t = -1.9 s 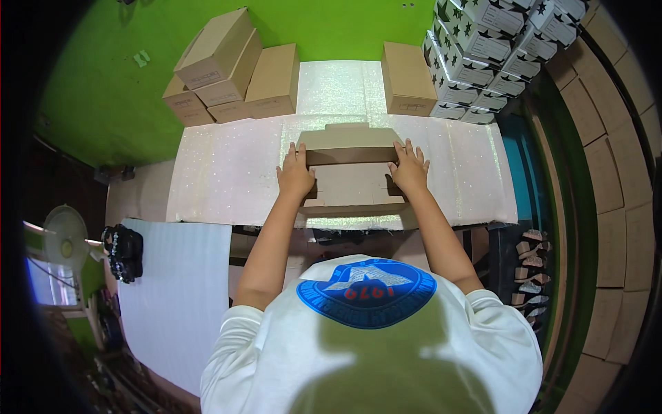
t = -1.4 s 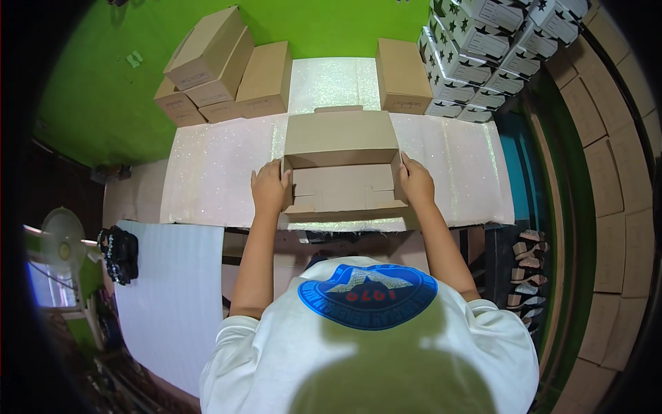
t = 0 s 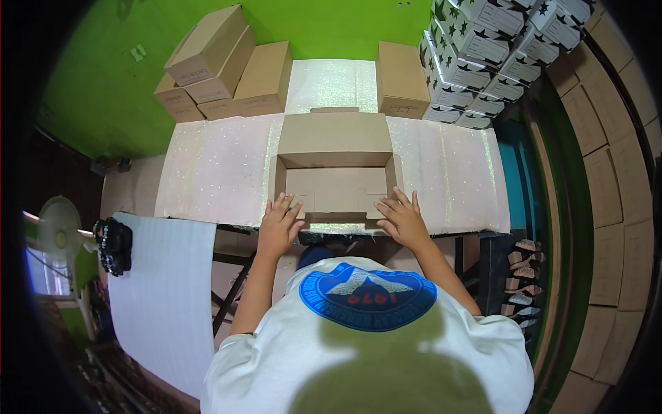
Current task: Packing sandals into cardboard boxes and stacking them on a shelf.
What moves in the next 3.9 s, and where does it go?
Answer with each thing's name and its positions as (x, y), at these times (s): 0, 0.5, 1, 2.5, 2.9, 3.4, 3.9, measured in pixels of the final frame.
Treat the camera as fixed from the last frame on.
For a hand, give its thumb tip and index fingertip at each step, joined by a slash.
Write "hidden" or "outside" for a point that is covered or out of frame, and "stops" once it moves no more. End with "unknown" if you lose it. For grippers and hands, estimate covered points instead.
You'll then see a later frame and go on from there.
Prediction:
left hand: (300, 221)/(302, 209) (300, 214)/(298, 211) (301, 200)/(296, 192) (281, 167)/(275, 163) (281, 169)/(272, 158) stops
right hand: (380, 222)/(378, 211) (378, 216)/(379, 212) (376, 198)/(383, 185) (393, 175)/(401, 151) (392, 176)/(397, 151) stops

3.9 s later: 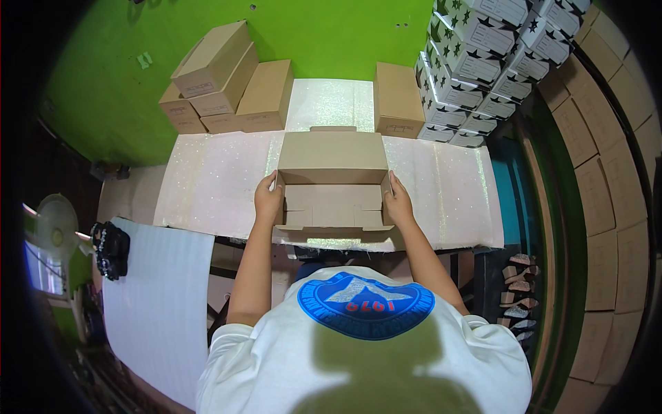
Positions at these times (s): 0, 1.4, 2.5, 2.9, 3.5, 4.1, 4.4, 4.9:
left hand: (279, 186)/(275, 171) (307, 230)/(301, 227) (286, 205)/(275, 204) (295, 227)/(287, 222) (295, 227)/(283, 212) (291, 304)/(288, 285) (282, 329)/(279, 312) (279, 380)/(276, 366)
right hand: (387, 192)/(391, 170) (370, 232)/(374, 226) (383, 209)/(391, 203) (379, 228)/(384, 223) (376, 231)/(380, 216) (328, 303)/(325, 291) (316, 324)/(312, 314) (307, 374)/(306, 367)

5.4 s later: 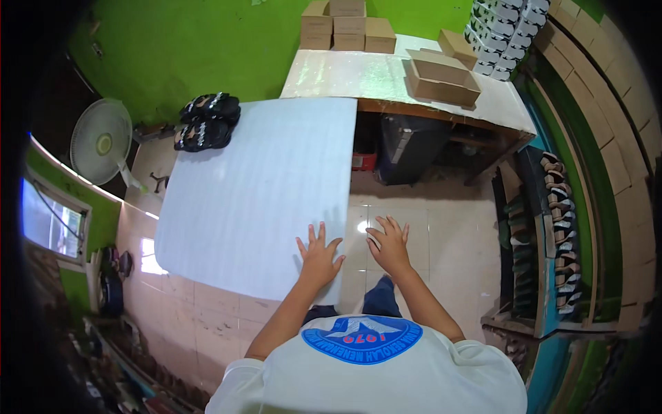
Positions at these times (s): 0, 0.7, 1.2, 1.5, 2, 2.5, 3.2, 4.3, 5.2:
pair of black sandals with jeweled straps: (211, 108) (211, 108) (211, 108) (212, 107) (212, 110) (207, 110) (382, 225) (473, 123) (439, 83)
left hand: (343, 258)/(340, 239) (240, 254)/(234, 240) (186, 161)/(184, 147) (194, 126)/(186, 108) (191, 126)/(194, 106) (186, 132)/(183, 107) (313, 226)/(323, 170) (437, 124)/(440, 92) (418, 88)/(409, 71)
right hand: (370, 242)/(368, 232) (288, 240)/(285, 230) (238, 159)/(242, 143) (236, 124)/(255, 101) (232, 126)/(247, 105) (236, 129)/(247, 96) (438, 278)/(469, 237) (502, 160)/(512, 132) (466, 98)/(465, 81)

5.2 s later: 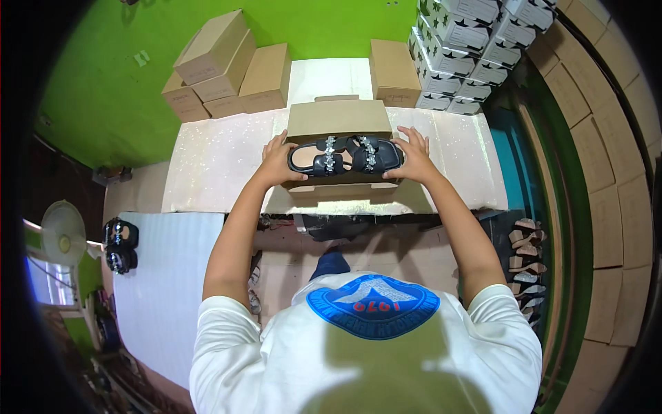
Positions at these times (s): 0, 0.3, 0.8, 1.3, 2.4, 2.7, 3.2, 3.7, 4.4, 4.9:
pair of black sandals with jeweled straps: (345, 156) (347, 163) (345, 171) (345, 171) (345, 171) (345, 171) (345, 171) hidden hidden hidden
left hand: (304, 180)/(296, 146) (306, 184)/(299, 154) (300, 196)/(277, 152) (302, 189)/(288, 163) (313, 122)/(296, 110) (325, 111)/(312, 93) (329, 103)/(324, 84) (326, 177)/(324, 168) (341, 197)/(338, 163) (326, 196)/(314, 164)
right hand: (387, 179)/(393, 143) (387, 183)/(392, 149) (401, 197)/(413, 151) (388, 188)/(393, 161) (355, 117)/(362, 95) (348, 106)/(355, 91) (359, 91)/(359, 86) (365, 175)/(366, 169) (343, 193)/(342, 171) (366, 194)/(374, 166)

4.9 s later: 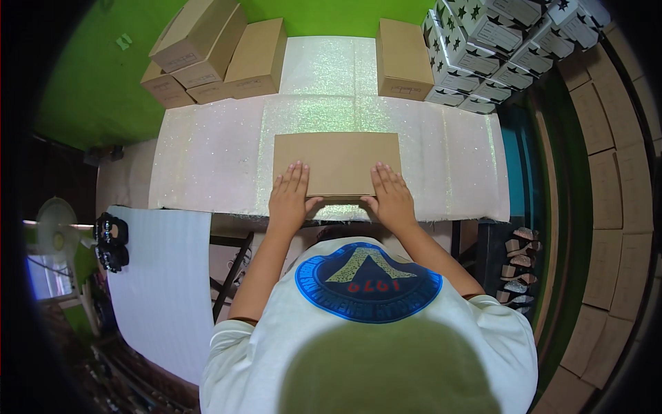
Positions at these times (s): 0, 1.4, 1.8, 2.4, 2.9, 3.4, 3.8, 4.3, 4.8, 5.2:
brown cardboard shoebox with hinged lid: (336, 167) (338, 139) (335, 127) (333, 133) (333, 151) (333, 148) (359, 130) (488, 84) hidden hidden
left hand: (319, 199)/(306, 165) (285, 121)/(282, 106) (321, 137)/(304, 97) (315, 159)/(304, 107) (298, 184)/(292, 133) (287, 179)/(292, 135) (301, 163)/(314, 122) (399, 100)/(441, 66) unknown
right hand: (362, 199)/(372, 169) (388, 124)/(387, 105) (361, 123)/(364, 100) (352, 163)/(349, 117) (372, 182)/(359, 143) (375, 179)/(362, 140) (398, 177)/(395, 138) (513, 159)/(533, 123) unknown

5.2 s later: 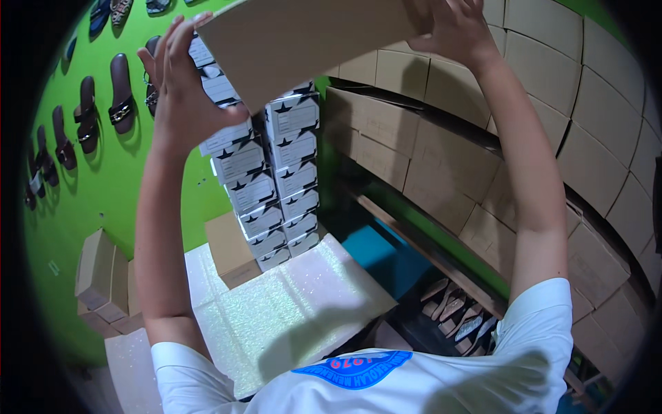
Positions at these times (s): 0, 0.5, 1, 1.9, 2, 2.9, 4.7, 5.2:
brown cardboard shoebox with hinged lid: (305, 36) outside outside outside outside outside hidden hidden
left hand: (242, 91)/(206, 16) (323, 16)/outside (362, 9)/outside outside outside (394, 10)/outside (183, 292)/(175, 272) (196, 346)/(198, 340)
right hand: (412, 38)/outside (401, 22)/outside (435, 49)/(430, 18) (424, 45)/(418, 19) (417, 40)/(410, 12) (417, 43)/(419, 15) (323, 89)/(326, 64) (231, 278)/(233, 258)

